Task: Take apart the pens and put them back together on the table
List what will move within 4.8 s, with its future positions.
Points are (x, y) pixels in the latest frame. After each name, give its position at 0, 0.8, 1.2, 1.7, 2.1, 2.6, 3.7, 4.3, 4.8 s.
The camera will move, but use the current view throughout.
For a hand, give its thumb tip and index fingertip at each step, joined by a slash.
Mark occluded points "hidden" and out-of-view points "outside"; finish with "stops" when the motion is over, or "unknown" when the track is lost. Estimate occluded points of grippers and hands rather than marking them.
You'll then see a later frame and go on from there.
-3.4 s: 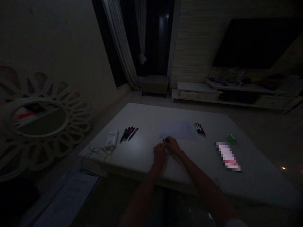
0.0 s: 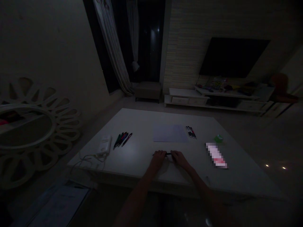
red pen: (167, 154) (167, 153) (167, 153) (167, 153) (168, 154) (167, 154) (180, 141) (181, 129) (165, 126)
left hand: (165, 156)/(166, 155) (165, 156)/(166, 155) (165, 157)/(166, 155) (165, 157)/(166, 155) (165, 157)/(167, 155) (165, 157)/(167, 155) (161, 150)/(162, 144) (157, 145)/(157, 140) (157, 145)/(157, 140)

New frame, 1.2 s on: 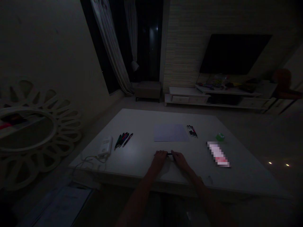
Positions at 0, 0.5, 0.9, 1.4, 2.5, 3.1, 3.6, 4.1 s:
red pen: (168, 154) (168, 154) (169, 155) (168, 154) (181, 141) (181, 129) (165, 126) (162, 132)
left hand: (166, 157)/(167, 155) (166, 157)/(167, 156) (166, 157)/(168, 155) (166, 157)/(168, 156) (162, 151)/(163, 144) (158, 146)/(157, 140) (158, 146)/(158, 140) unknown

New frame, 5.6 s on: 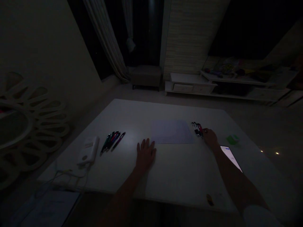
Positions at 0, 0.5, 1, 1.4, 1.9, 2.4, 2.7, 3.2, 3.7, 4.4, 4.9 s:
red pen: (110, 140) (110, 140) (111, 139) (111, 138) (166, 154) (169, 162) (170, 161) (170, 161) (169, 160) stops
left hand: (155, 150)/(154, 142) (129, 142)/(129, 139) (106, 145)/(109, 145) (114, 138)/(114, 141) (166, 160)/(164, 157) (165, 164)/(166, 163) stops
right hand: (203, 130)/(203, 131) (200, 155)/(201, 148) (201, 163)/(200, 158) (201, 163)/(201, 158) (169, 162)/(166, 169) (173, 164)/(173, 169) (173, 161)/(174, 166) (174, 162)/(174, 165) (173, 164)/(174, 163) (173, 161)/(172, 163) (174, 161)/(173, 160)

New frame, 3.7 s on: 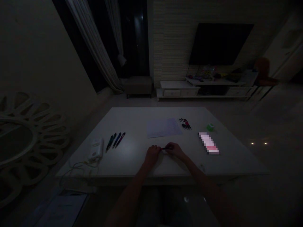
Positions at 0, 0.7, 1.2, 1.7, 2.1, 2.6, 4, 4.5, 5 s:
dark pen tip section: hidden hidden hidden (165, 146) (176, 143) (167, 141) stops
right hand: (165, 149)/(166, 149) (165, 147)/(165, 150) (166, 147)/(165, 147) (164, 147)/(164, 146) (177, 144)/(177, 143) (168, 139)/(168, 138) (166, 141)/(166, 142) (174, 142)/(172, 142) (169, 148)/(168, 149)

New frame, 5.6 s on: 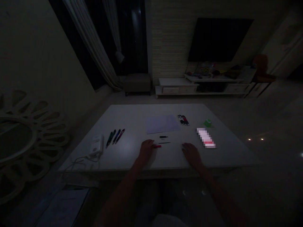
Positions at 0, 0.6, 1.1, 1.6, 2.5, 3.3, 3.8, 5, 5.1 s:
thin pen refill: (164, 143) (164, 143) (162, 143) (164, 143) (158, 140) (162, 142) stops
left hand: (153, 145)/(154, 141) (129, 150)/(130, 145) (159, 146)/(158, 145) (156, 144)/(157, 143) (153, 146)/(156, 142) (157, 146)/(158, 145) stops
right hand: (184, 149)/(183, 145) (196, 152)/(195, 146) (165, 142)/(165, 142) (167, 143)/(167, 143) (166, 140)/(167, 139) (164, 141)/(163, 142) (162, 143)/(161, 144) (165, 141)/(162, 141) (165, 142)/(162, 141)

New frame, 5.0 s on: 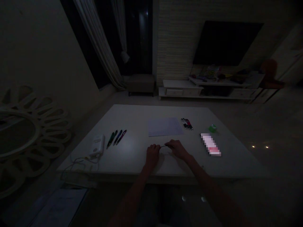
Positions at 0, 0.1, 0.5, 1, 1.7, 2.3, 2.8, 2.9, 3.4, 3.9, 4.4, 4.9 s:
red pen: (158, 148) (159, 148) (160, 149) (163, 148) (163, 149) (164, 150) (164, 151) (164, 151) (164, 152) (174, 130) (171, 123) (172, 123)
left hand: (158, 150)/(160, 149) (158, 150)/(160, 149) (160, 152)/(162, 149) (161, 151)/(162, 150) (162, 152)/(162, 150) (162, 152)/(163, 151) (162, 153)/(163, 152) (163, 153)/(163, 152) (161, 153)/(163, 148) (149, 142)/(150, 137) stops
right hand: (168, 146)/(164, 145) (168, 146)/(165, 146) (163, 151)/(161, 147) (167, 145)/(169, 153) (167, 146)/(169, 153) (167, 147)/(170, 154) (168, 148)/(171, 156) (167, 148)/(170, 155) (166, 156)/(166, 156) (175, 126)/(174, 132) (177, 117)/(171, 122) (177, 118)/(169, 119)

